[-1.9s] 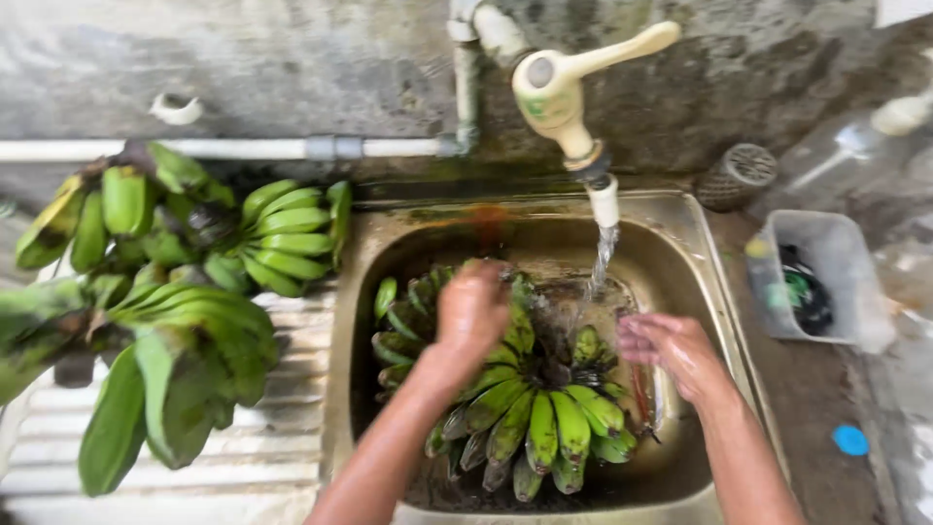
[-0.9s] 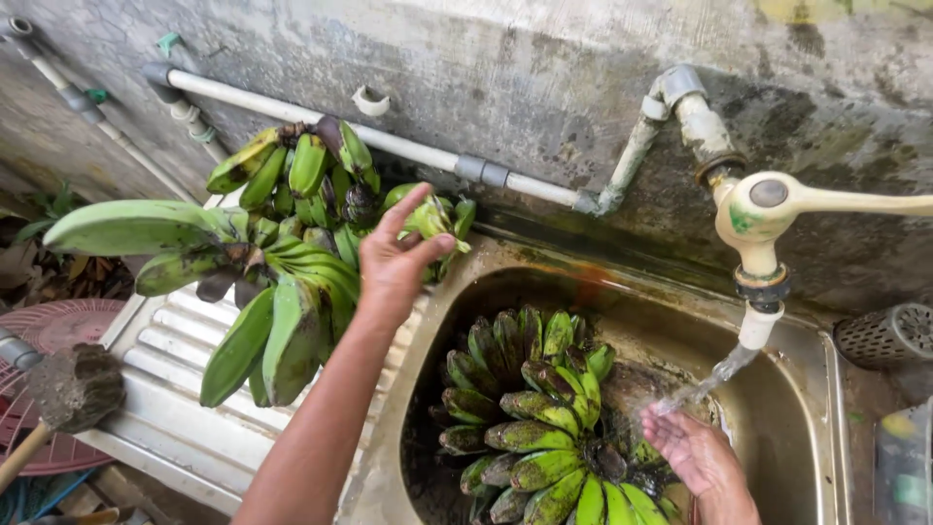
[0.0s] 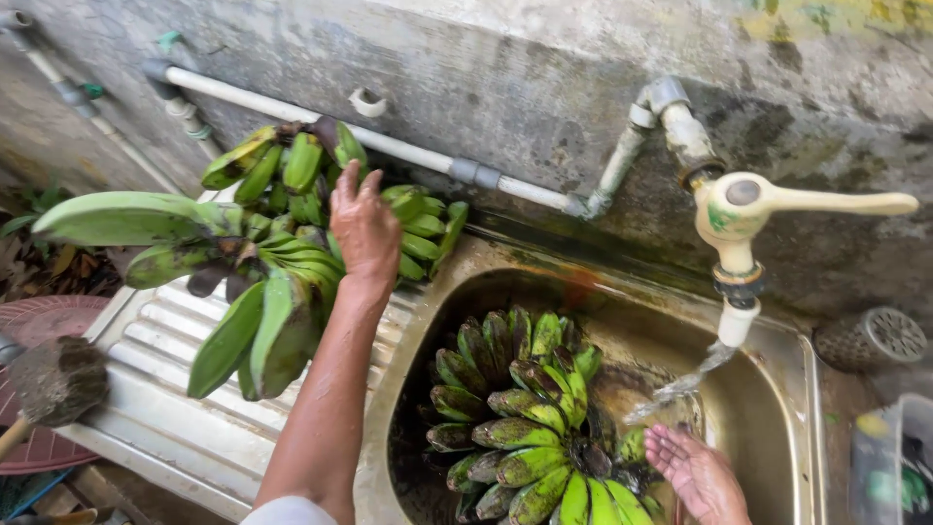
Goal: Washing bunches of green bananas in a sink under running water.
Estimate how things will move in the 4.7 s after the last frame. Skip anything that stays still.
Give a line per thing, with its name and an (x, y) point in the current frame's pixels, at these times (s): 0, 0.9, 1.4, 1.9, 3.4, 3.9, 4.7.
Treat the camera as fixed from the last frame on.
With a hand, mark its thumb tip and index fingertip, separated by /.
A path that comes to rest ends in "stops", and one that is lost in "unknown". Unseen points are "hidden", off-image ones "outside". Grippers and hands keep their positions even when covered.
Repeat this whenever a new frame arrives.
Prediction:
bunch of bright green bananas: (566, 455) (566, 455) (610, 502) (606, 495) (693, 426) (703, 414) (691, 442)
left hand: (380, 205)/(381, 174) (693, 412)/(706, 390) (586, 451)/(572, 377) (576, 428)/(572, 371) (706, 361)/(707, 340) (645, 464)/(662, 429) (490, 416)/(480, 376)
right hand: (673, 428)/(655, 427) (738, 411)/(724, 400) (690, 491)/(692, 489) (663, 477)/(684, 476) (706, 421)/(708, 417) (717, 420)/(725, 436) outside

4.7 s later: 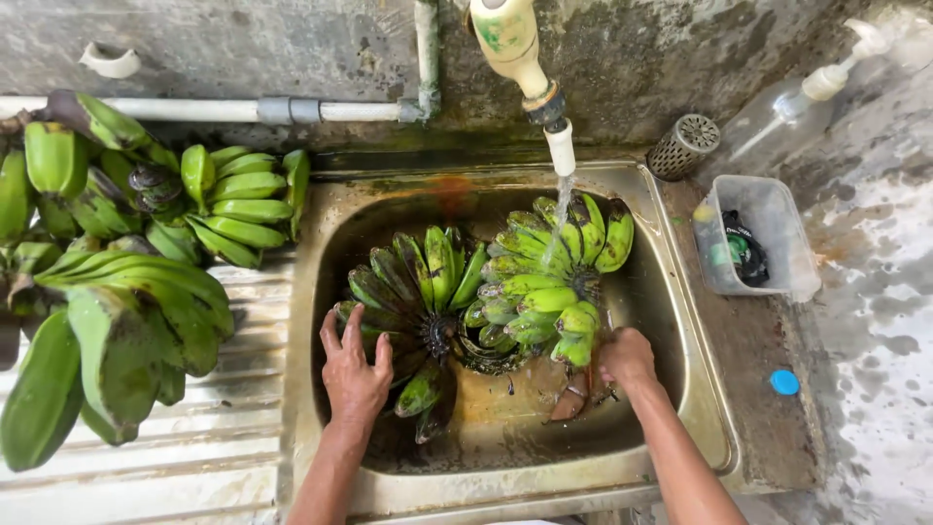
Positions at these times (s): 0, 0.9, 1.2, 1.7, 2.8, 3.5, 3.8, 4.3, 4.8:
bunch of bright green bananas: (557, 277) (557, 277) (557, 277) (558, 281) (560, 318) (557, 318) stops
toothbrush: (592, 376) (632, 358) (602, 352) (580, 267) (579, 242) (577, 247) (566, 220) (559, 239) (570, 242)
left hand: (385, 335)/(360, 303) (381, 355)/(361, 316) (476, 357)/(464, 320) (537, 253)/(500, 227) (543, 215)/(536, 228) (520, 198)/(537, 227) (526, 208)/(523, 251) (523, 200)/(534, 240) (529, 201)/(540, 230)
right hand: (603, 346)/(599, 352) (631, 381)/(636, 359) (617, 371)/(622, 341) (592, 301)/(585, 278) (582, 289)/(576, 260) (594, 296)/(585, 270) (578, 273)/(570, 246) (581, 291)/(572, 263) (589, 290)/(580, 267)

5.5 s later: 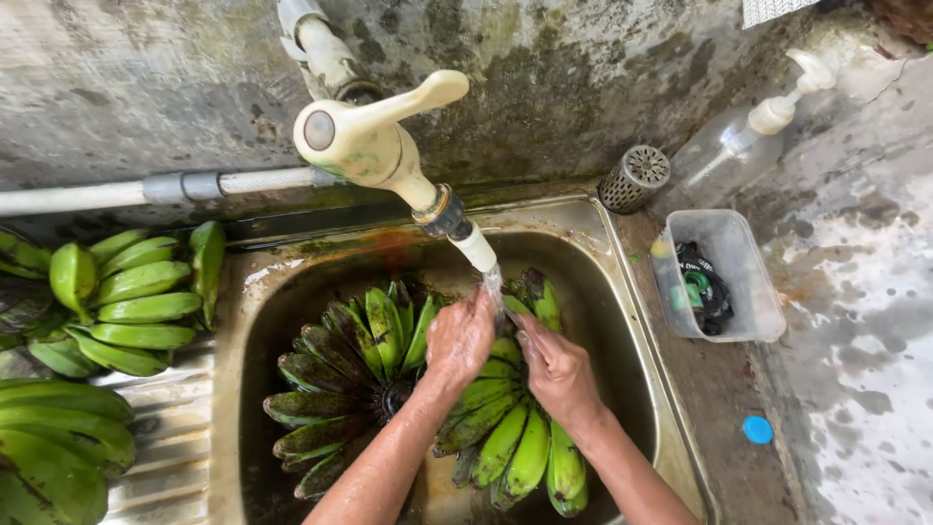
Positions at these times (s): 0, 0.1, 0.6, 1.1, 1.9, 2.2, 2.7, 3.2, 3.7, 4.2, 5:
bunch of bright green bananas: (513, 405) (519, 405) (512, 414) (505, 409) (475, 401) (478, 416) (490, 390) (512, 347) stops
toothbrush: (512, 324) (512, 328) (564, 330) (553, 293) (524, 312) (502, 376) (555, 321) (518, 320) (525, 311) (519, 367) (514, 348)
left hand: (487, 284)/(488, 302) (485, 281)/(485, 311) (533, 303)/(546, 269) (524, 314)/(526, 266) (422, 341)/(408, 331) (439, 355)/(424, 345) (521, 313)/(498, 303) (493, 293)/(492, 265) (487, 291)/(481, 259) (481, 285)/(480, 254) (476, 324)/(450, 273)
right hand: (529, 348)/(521, 321) (532, 358)/(525, 331) (578, 356)/(573, 340) (570, 327)/(562, 309) (533, 357)/(527, 338) (529, 411)/(519, 383) (559, 362)/(554, 343) (535, 373)/(529, 335) (539, 365)/(532, 325) (529, 431)/(528, 380) (532, 394)/(526, 352)

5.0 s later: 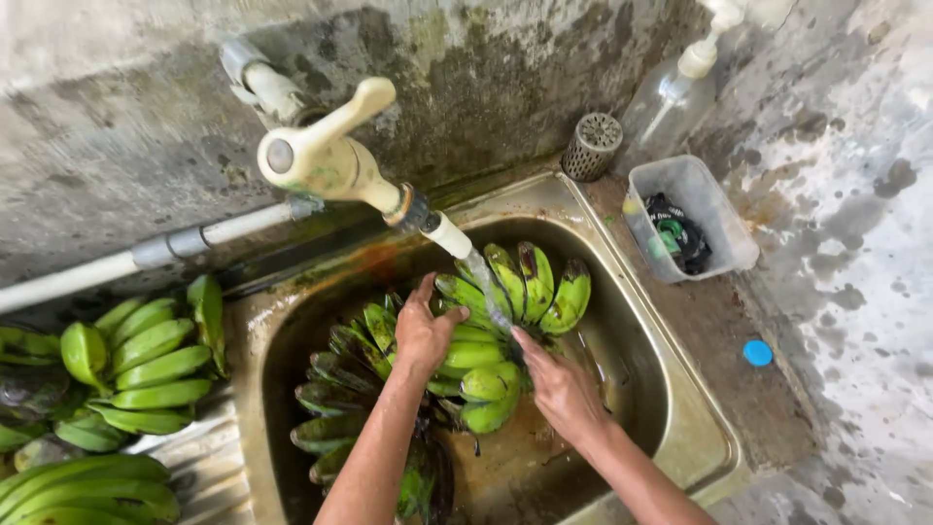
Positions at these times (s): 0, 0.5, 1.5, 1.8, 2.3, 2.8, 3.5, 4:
bunch of bright green bananas: (503, 328) (501, 322) (528, 315) (515, 308) stops
toothbrush: (506, 327) (520, 338) (505, 291) (521, 341) (478, 281) (489, 294) (469, 287) (488, 316)
left hand: (465, 314)/(430, 273) (447, 309)/(415, 275) (482, 306)/(453, 255) (468, 301)/(434, 256) (469, 308)/(439, 270) (474, 305)/(434, 290) (459, 303)/(442, 268) (451, 300)/(445, 263)
right hand: (532, 365)/(518, 328) (551, 372)/(527, 337) (519, 319)/(509, 292) (557, 376)/(539, 346) (508, 314)/(494, 287) (514, 303)/(487, 284) (505, 321)/(483, 291) (517, 329)/(480, 306)

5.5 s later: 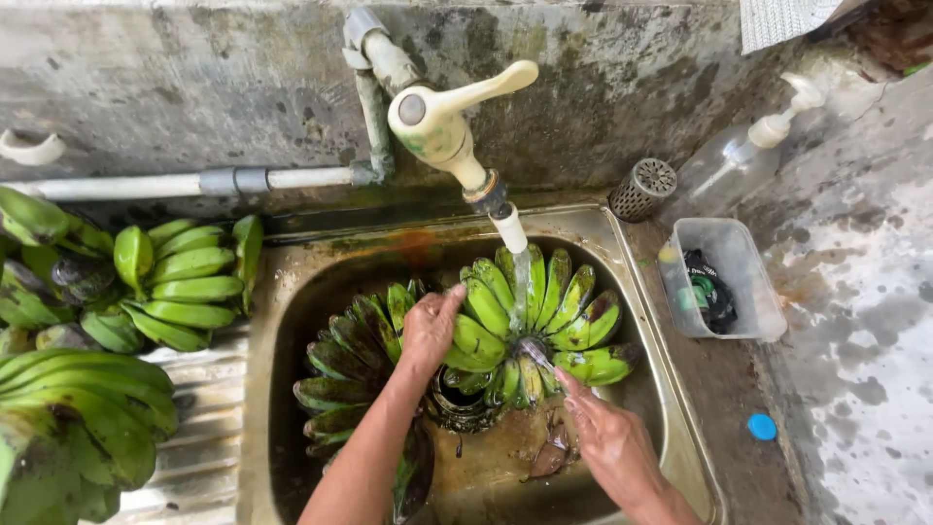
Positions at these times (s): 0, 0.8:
left hand: (460, 292)/(454, 303) (483, 337)/(439, 311)

